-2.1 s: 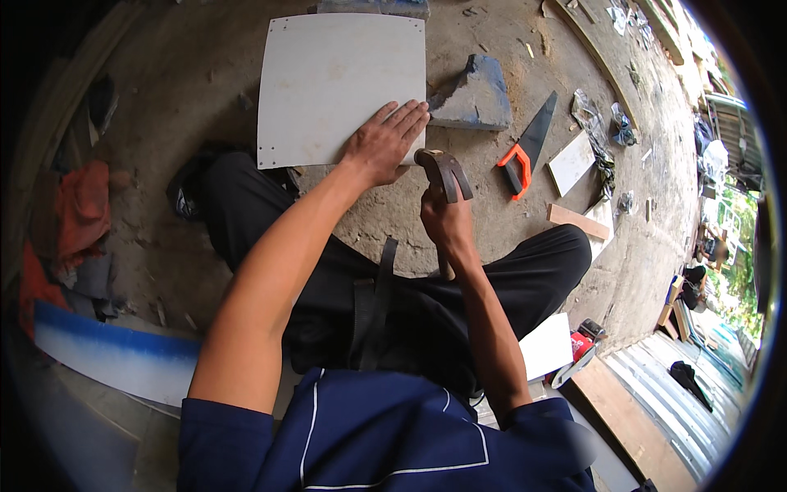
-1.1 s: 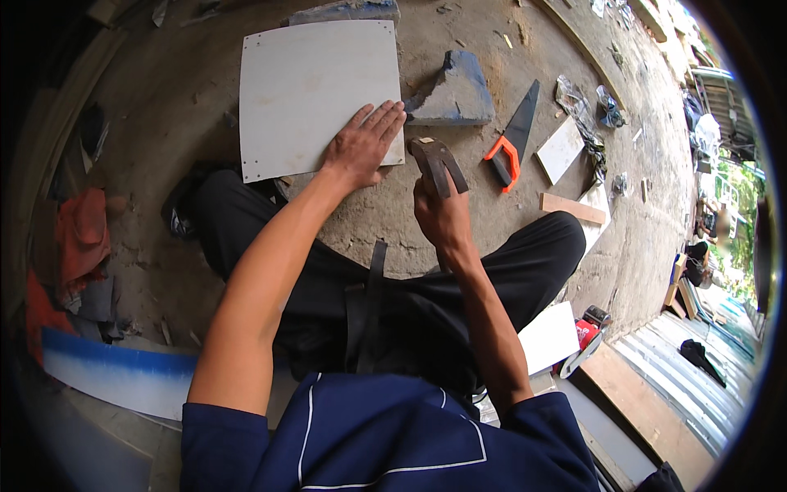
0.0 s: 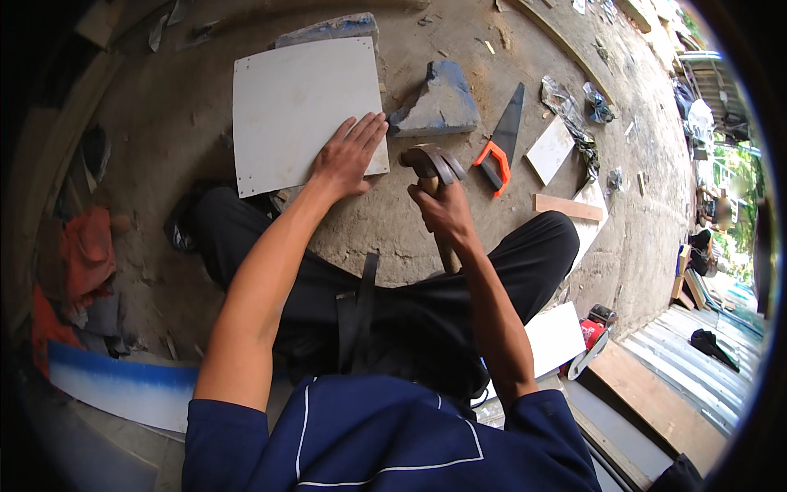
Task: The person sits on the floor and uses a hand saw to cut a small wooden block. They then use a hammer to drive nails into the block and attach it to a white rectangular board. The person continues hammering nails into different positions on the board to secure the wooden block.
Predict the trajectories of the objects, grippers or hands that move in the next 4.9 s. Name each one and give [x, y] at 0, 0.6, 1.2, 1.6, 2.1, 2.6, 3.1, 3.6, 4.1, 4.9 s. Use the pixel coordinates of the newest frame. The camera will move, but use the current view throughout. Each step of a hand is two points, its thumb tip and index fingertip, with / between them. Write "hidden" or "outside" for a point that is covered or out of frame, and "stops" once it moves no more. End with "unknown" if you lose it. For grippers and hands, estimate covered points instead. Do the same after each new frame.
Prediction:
claw hammer with wooden handle: [437, 194] [484, 217] [494, 229] [497, 231] [502, 216] [482, 186] [476, 190] [473, 183] [485, 207] [492, 223]
left hand: [376, 181]/[383, 123] [478, 230]/[459, 188] [498, 244]/[466, 215] [498, 242]/[474, 215] [494, 214]/[474, 189] [471, 164]/[456, 153] [469, 175]/[460, 153] [469, 161]/[456, 143] [464, 146]/[460, 144] [424, 119]/[424, 118]
right hand: [413, 190]/[416, 170] [434, 223]/[431, 202] [443, 239]/[443, 227] [445, 241]/[446, 230] [457, 224]/[455, 209] [466, 201]/[476, 205] [446, 199]/[453, 204] [444, 190]/[449, 197] [461, 195]/[460, 202] [470, 210]/[467, 216]

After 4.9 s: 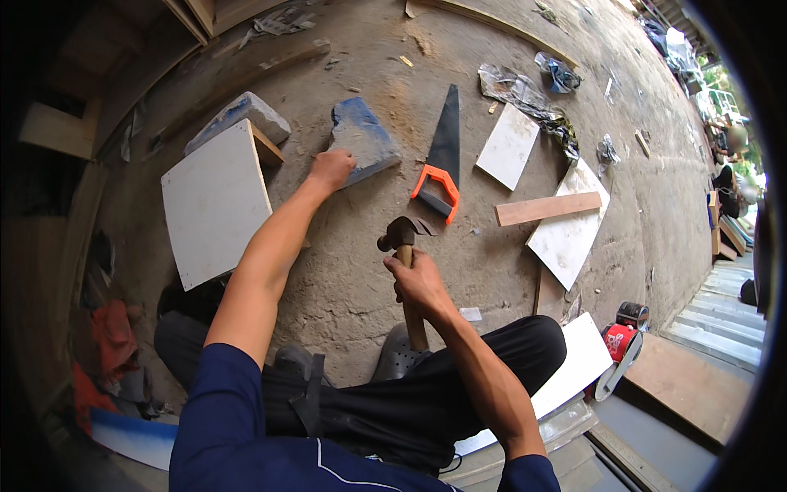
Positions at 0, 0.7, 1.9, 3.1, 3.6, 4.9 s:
claw hammer with wooden handle: [407, 268] [376, 248] stops
left hand: [347, 168]/[348, 166] [348, 172]/[353, 176] [242, 216]/[239, 215] [235, 217]/[232, 215] [236, 217]/[233, 216] [242, 218]/[239, 216]
right hand: [386, 258]/[392, 263] [358, 241]/[367, 245] [378, 250]/[379, 243] [266, 263]/[271, 235] [269, 263]/[272, 235] [379, 248]/[394, 241]

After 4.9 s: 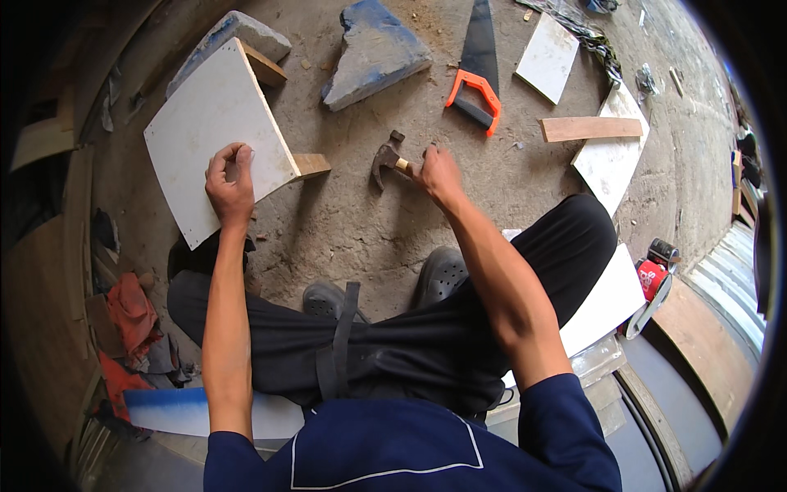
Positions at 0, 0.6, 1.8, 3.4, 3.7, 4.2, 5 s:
claw hammer with wooden handle: [411, 170] [408, 168] [408, 167] [391, 156] [328, 150] [273, 193] [302, 182]
small metal nail: hidden [265, 174] [272, 165] [280, 160] [275, 163] [277, 161] [282, 155]
left hand: [247, 149]/[243, 147] [283, 160]/[277, 158] [283, 162]/[281, 155] [288, 159]/[285, 154] [292, 160]/[288, 155] [298, 156]/[294, 150] [301, 154]/[299, 150]
right hand: [411, 164]/[427, 155] [405, 177]/[418, 166] [408, 176]/[418, 165] [378, 155]/[393, 148] [321, 148]/[334, 138] [295, 167]/[298, 147] [315, 167]/[320, 146]

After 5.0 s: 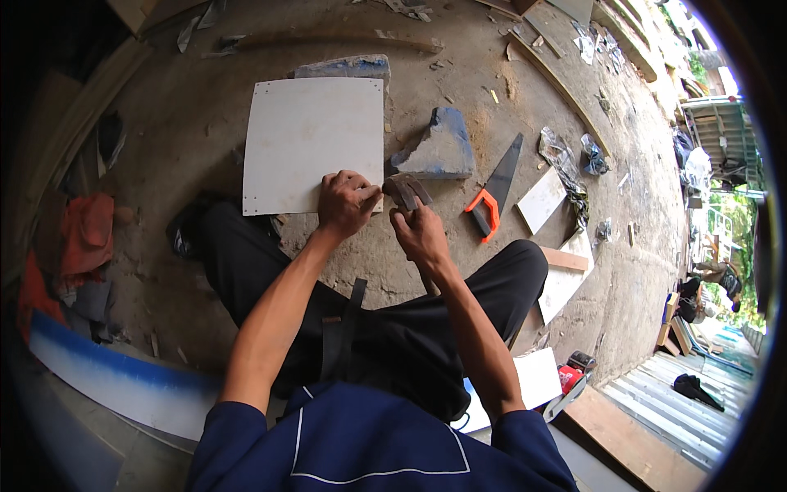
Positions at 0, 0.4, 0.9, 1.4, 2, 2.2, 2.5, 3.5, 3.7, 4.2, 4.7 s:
claw hammer with wooden handle: [414, 219] [412, 216] [411, 217] [424, 203] [429, 207] [409, 225] [412, 210] [400, 226] stops
left hand: [378, 196]/[375, 192] [377, 194]/[377, 190] [378, 195]/[375, 193] [352, 181]/[357, 171] [355, 180]/[357, 172] unknown
right hand: [395, 212]/[398, 199] [394, 212]/[398, 196] [392, 210]/[396, 198] [404, 200]/[408, 192] [404, 202]/[408, 187] [394, 221]/[396, 209] [395, 202]/[398, 179] [383, 218]/[388, 205] [387, 214]/[390, 197] stops

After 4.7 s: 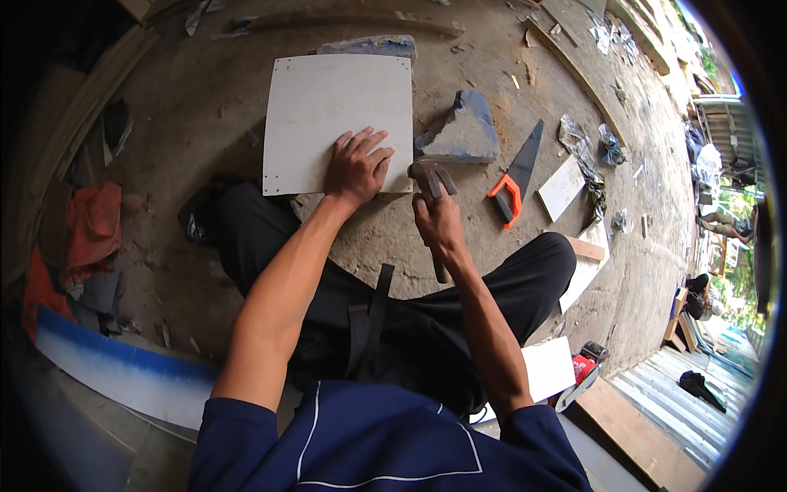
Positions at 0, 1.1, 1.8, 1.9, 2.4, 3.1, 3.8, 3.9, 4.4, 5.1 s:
claw hammer with wooden handle: [434, 207] [449, 196] [450, 202] [447, 199] [403, 185] [362, 163] [362, 162] [360, 163] [363, 163] [355, 168]
left hand: [388, 158]/[390, 153] [389, 194]/[373, 194] [370, 171]/[365, 170] [369, 171]/[363, 170] [357, 186]/[355, 203] [219, 210]/[215, 208] [212, 203]/[215, 205] stops
right hand: [420, 198]/[424, 181] [436, 188]/[437, 188] [439, 188]/[439, 191] [436, 188]/[437, 190] [396, 190]/[405, 178] [354, 168]/[368, 141] [353, 169]/[363, 137] [351, 171]/[361, 139] [351, 172]/[366, 136] [343, 176]/[356, 141]

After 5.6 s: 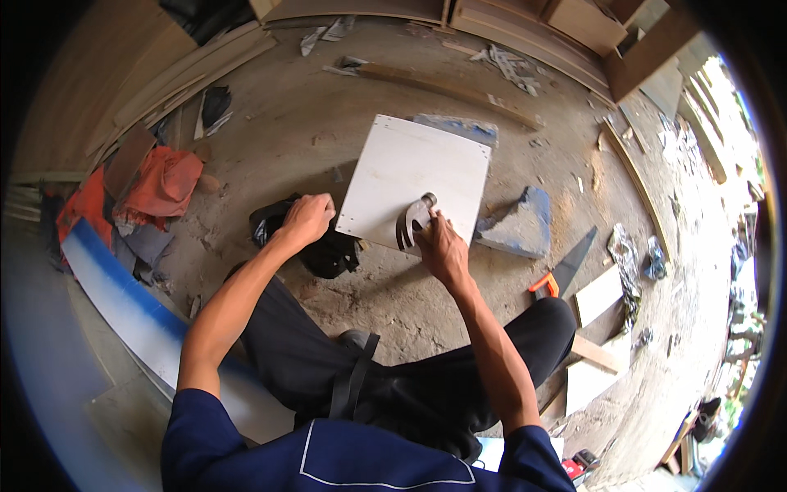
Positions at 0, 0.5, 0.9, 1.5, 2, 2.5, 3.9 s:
claw hammer with wooden handle: [425, 231] [498, 264] [505, 280] [499, 300] [485, 301] stops
small metal nail: hidden [409, 197] [416, 222] [431, 233] [443, 244] stops
left hand: [331, 211]/[327, 210] [424, 198]/[419, 199] [433, 225]/[423, 227] [446, 243]/[437, 242] [448, 250]/[448, 241] [451, 254]/[449, 246] [449, 253]/[449, 247]
right hand: [415, 237]/[436, 210] [486, 251]/[490, 249] [496, 261]/[493, 264] [487, 285]/[490, 290] [472, 286]/[475, 291] stops

